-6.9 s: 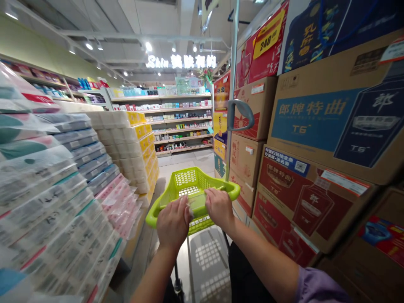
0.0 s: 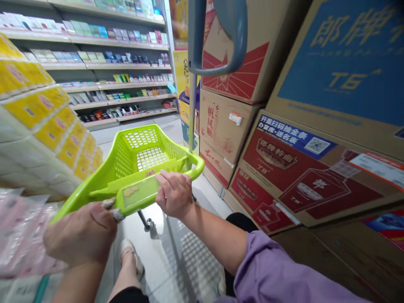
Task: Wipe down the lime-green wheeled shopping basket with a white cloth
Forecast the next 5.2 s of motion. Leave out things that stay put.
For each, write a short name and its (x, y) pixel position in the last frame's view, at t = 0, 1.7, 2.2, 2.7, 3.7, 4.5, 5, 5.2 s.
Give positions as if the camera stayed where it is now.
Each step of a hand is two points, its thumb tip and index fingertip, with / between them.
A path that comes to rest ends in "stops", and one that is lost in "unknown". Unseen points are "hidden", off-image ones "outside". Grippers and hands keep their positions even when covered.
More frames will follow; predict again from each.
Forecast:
lime-green wheeled shopping basket: (140, 168) hidden (103, 246) outside outside (192, 257) outside outside
white cloth: (114, 210) hidden outside outside outside outside hidden outside

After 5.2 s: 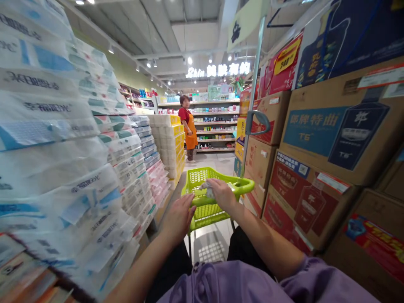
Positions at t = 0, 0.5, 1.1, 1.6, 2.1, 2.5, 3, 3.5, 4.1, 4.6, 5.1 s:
lime-green wheeled shopping basket: (207, 192) (209, 185) stops
white cloth: (208, 189) (216, 192) (222, 192) (208, 193) (208, 198) (216, 195) (225, 190) (222, 194) (230, 191) stops
left hand: (193, 207)/(195, 198) (210, 195)/(203, 201) (205, 193)/(203, 199) (200, 197)/(200, 198) (198, 201)/(200, 196) (198, 200)/(199, 196) (197, 198)/(198, 195) (198, 198)/(198, 194) (198, 199)/(198, 195) (198, 199)/(198, 195) (195, 196)/(195, 192)
right hand: (209, 191)/(203, 184) (221, 195)/(218, 192) (220, 189)/(216, 183) (212, 198)/(205, 189) (211, 198)/(205, 190) (219, 196)/(214, 189) (229, 192)/(225, 182) (228, 195)/(223, 186) (233, 194)/(227, 184) (234, 191)/(231, 185) (232, 188)/(230, 186)

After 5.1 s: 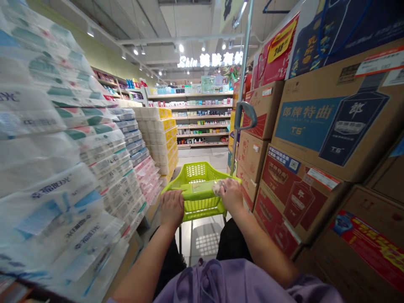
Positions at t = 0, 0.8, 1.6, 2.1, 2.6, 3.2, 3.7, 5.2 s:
white cloth: (218, 189) (188, 194) (203, 191) (211, 187) (219, 187) (216, 189) (194, 195) (183, 207)
left hand: (182, 196)/(182, 191) (179, 200)/(181, 193) (181, 202)/(183, 195) (176, 196)/(178, 190) (200, 195)/(202, 184) (183, 194)/(189, 183) (188, 195)/(191, 189) (176, 197)/(182, 197)
right hand: (222, 186)/(220, 183) (189, 198)/(186, 187) (205, 193)/(202, 186) (211, 189)/(211, 181) (220, 189)/(218, 183) (218, 193)/(213, 184) (199, 201)/(192, 189) (187, 213)/(180, 198)

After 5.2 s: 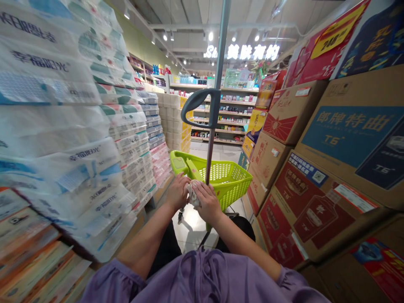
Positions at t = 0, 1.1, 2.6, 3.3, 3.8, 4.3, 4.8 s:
lime-green wheeled shopping basket: (213, 178) (216, 180) (216, 191) (214, 181) stops
white cloth: (193, 194) (202, 178) (197, 191) (199, 171) (202, 170) (195, 187) (193, 187)
right hand: (196, 201)/(191, 186) (209, 184)/(200, 174) (204, 193)/(193, 185) (203, 179)/(194, 171) (206, 176)/(197, 169) (197, 195)/(189, 185) (195, 199)/(189, 183)

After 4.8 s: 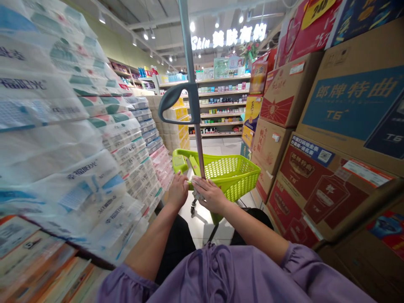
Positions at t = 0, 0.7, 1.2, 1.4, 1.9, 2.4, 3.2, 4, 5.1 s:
left hand: (185, 182)/(189, 182) (188, 187)/(192, 179) (188, 191)/(190, 178) (189, 190)/(192, 178) (190, 191)/(191, 179) (192, 191)/(191, 179) (191, 193)/(191, 180) (190, 193)/(192, 180) (187, 194)/(189, 180)
right hand: (201, 198)/(192, 184) (207, 197)/(196, 194) (204, 197)/(195, 194) (202, 195)/(194, 191) (199, 188)/(192, 185) (208, 187)/(200, 179) (201, 183)/(196, 171) (201, 187)/(196, 179) (205, 190)/(198, 181)

